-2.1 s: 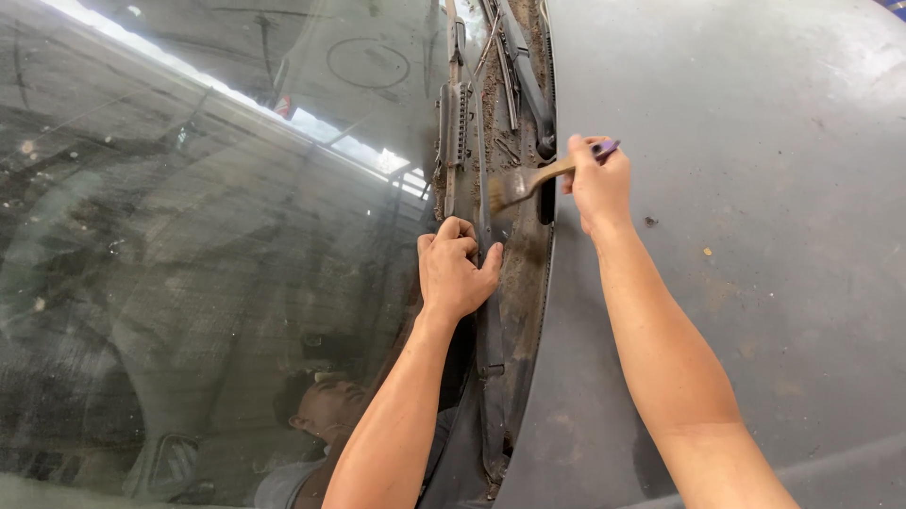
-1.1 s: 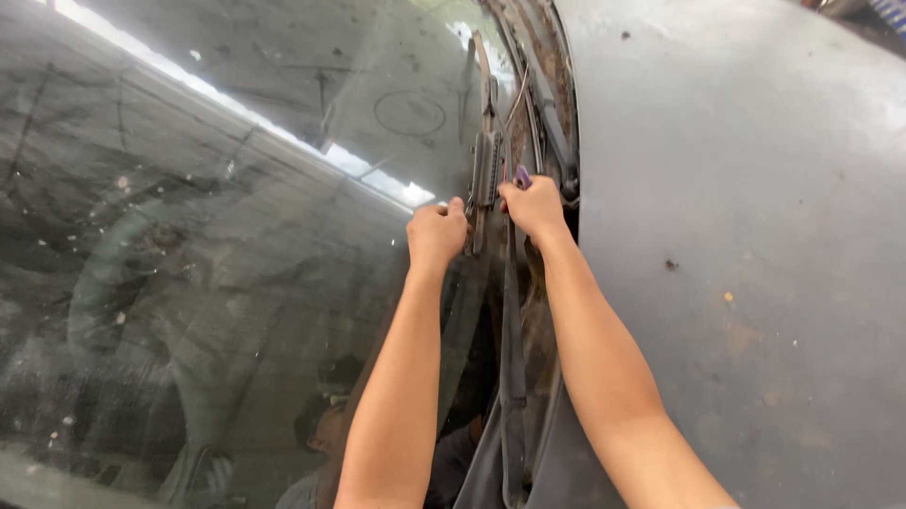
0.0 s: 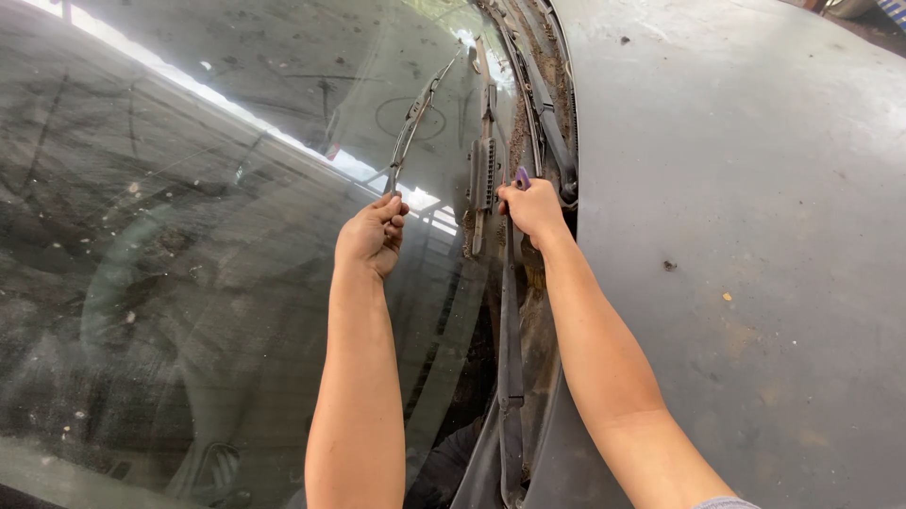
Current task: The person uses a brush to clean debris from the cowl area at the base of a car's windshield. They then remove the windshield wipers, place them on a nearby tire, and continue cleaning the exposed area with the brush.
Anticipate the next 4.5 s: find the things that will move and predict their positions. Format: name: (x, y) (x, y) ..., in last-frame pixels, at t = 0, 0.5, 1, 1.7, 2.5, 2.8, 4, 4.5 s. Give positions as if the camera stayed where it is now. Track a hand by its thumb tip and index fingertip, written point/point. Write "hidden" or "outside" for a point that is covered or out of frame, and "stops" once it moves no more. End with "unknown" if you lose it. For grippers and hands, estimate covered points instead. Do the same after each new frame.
paintbrush with purple-tipped handle: (525, 205) (512, 196) (485, 211) (403, 308) outside outside outside outside
loose wiper blade: (415, 119) (411, 127) (442, 91) (327, 180) outside hidden outside outside
left hand: (399, 199)/(397, 197) (408, 204)/(408, 199) (438, 217)/(438, 212) (354, 321)/(355, 303) unknown
right hand: (503, 192)/(501, 203) (488, 202)/(505, 218) (445, 124)/(455, 135) (330, 232)/(336, 211) unknown

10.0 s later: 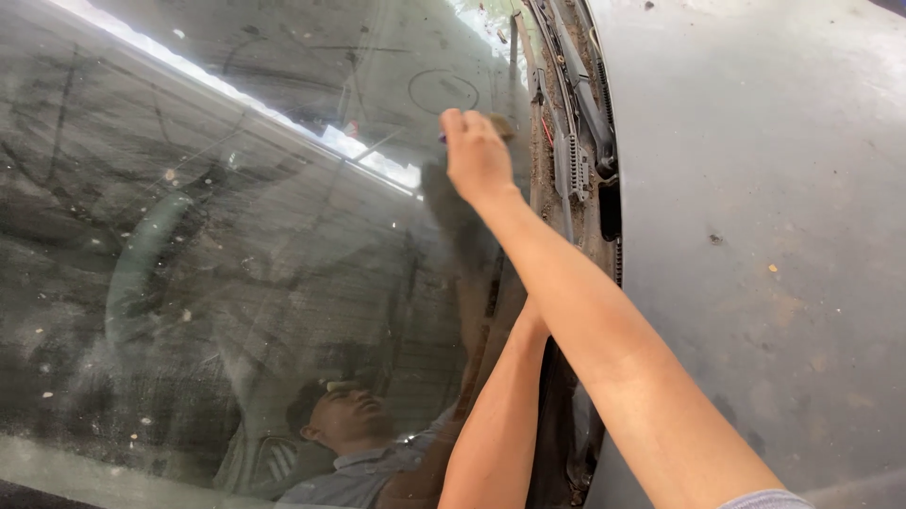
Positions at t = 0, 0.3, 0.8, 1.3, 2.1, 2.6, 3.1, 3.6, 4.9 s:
paintbrush with purple-tipped handle: (478, 130) (516, 96) (591, 173) (713, 196) (699, 338) (665, 394) outside outside (574, 141)
perforated dark plastic cover: (571, 167) (571, 167) (576, 178) (676, 157) (643, 327) (601, 387) outside outside (553, 148)
black wiper arm with blade: (569, 226) (576, 252) (559, 258) (562, 266) outside stops
left hand: (566, 269)/(558, 256) (583, 272)/(577, 265) (583, 282)/(573, 267) (585, 284)/(568, 266) (616, 261)/(615, 269) (544, 288)/(559, 301) outside/(282, 474) outside (566, 162)/(537, 166)
right hand: (455, 140)/(449, 133) (509, 86)/(503, 88) (578, 214)/(581, 142) (665, 182)/(660, 143) (618, 348)/(628, 282) (578, 434)/(595, 318) (335, 508)/(327, 471) outside (579, 140)/(584, 145)

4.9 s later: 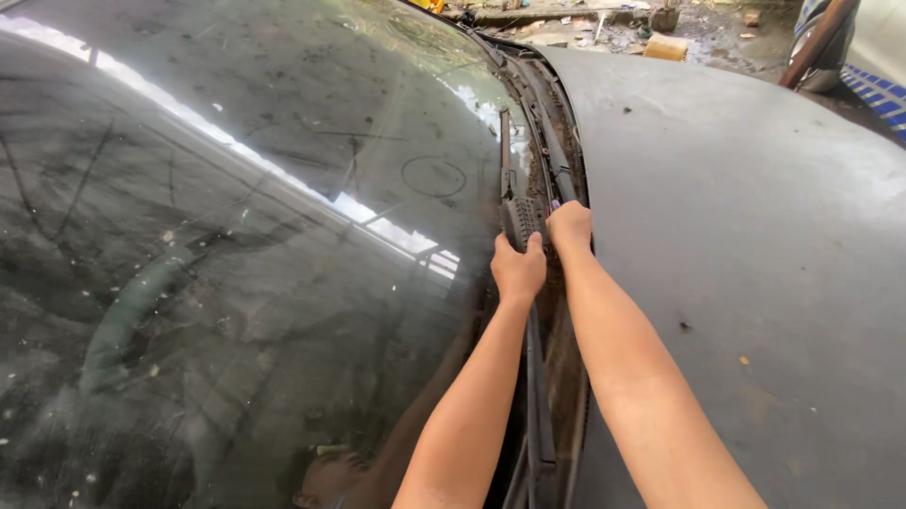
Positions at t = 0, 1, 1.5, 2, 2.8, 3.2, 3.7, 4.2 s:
paintbrush with purple-tipped handle: (555, 215) (560, 231) (552, 269) outside outside outside outside outside
perforated dark plastic cover: (521, 222) (517, 225) (447, 219) outside hidden outside outside outside
loose wiper blade: (542, 156) (537, 148) (502, 97) outside hidden hidden outside outside
left hand: (538, 234)/(515, 235) (534, 235)/(512, 236) (463, 223)/(438, 225) outside outside outside outside outside
right hand: (559, 215)/(564, 219) (551, 195)/(545, 205) (536, 181)/(533, 197) outside outside outside outside outside

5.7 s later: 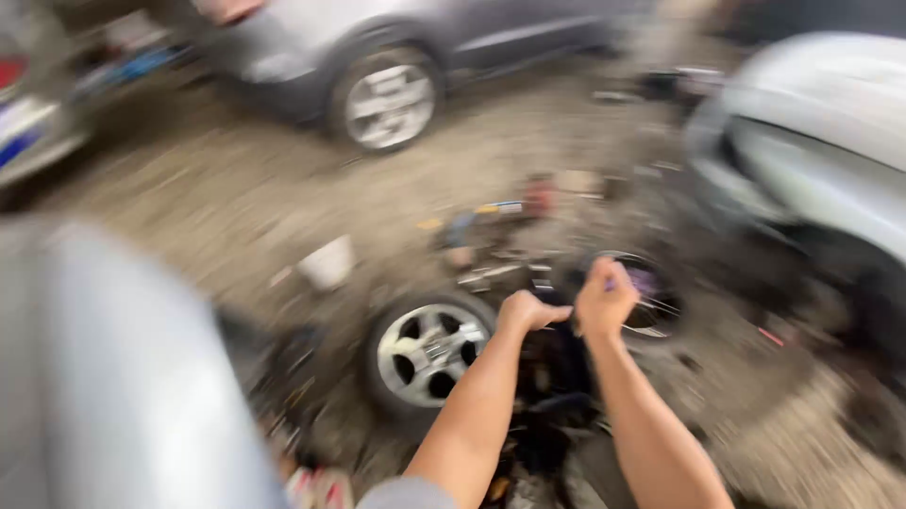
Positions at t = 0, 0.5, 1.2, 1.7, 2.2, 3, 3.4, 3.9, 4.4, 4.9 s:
paintbrush with purple-tipped handle: (600, 297) (175, 280) outside outside hidden hidden hidden hidden hidden hidden
left hand: (579, 316)/(534, 310) (137, 266)/(167, 300) outside outside outside unknown
right hand: (606, 258)/(593, 279) (137, 232)/(168, 268) outside outside unknown

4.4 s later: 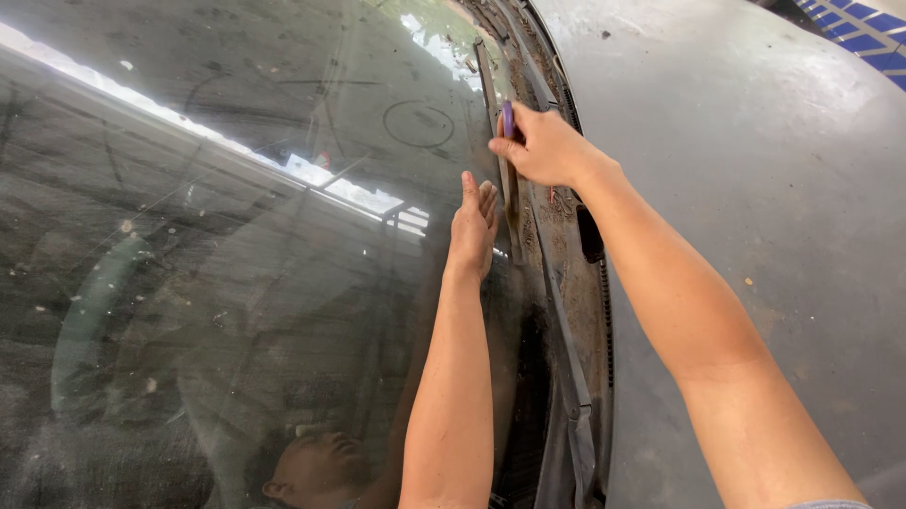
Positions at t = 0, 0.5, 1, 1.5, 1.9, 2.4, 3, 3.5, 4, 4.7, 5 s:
paintbrush with purple-tipped handle: (507, 156) (504, 122) (458, 262) (525, 253) (542, 256) (545, 263) (510, 218) (492, 229) (477, 202) (526, 82) (458, 160)
left hand: (464, 170)/(487, 185) (433, 174)/(461, 175) (360, 159)/(378, 150) (460, 173)/(478, 182) (477, 222)/(477, 240) (469, 221)/(465, 246) (443, 201)/(453, 210) (414, 170)/(426, 182) (380, 165)/(406, 179) (372, 164)/(408, 177) (368, 166)/(401, 177)
right hand: (481, 138)/(506, 142) (504, 105)/(508, 101) (444, 258)/(439, 246) (527, 237)/(520, 230) (543, 234)/(537, 226) (536, 248)/(535, 244) (515, 196)/(516, 184) (501, 200)/(502, 195) (492, 167)/(491, 166) (542, 69)/(545, 68) (466, 121)/(468, 122)

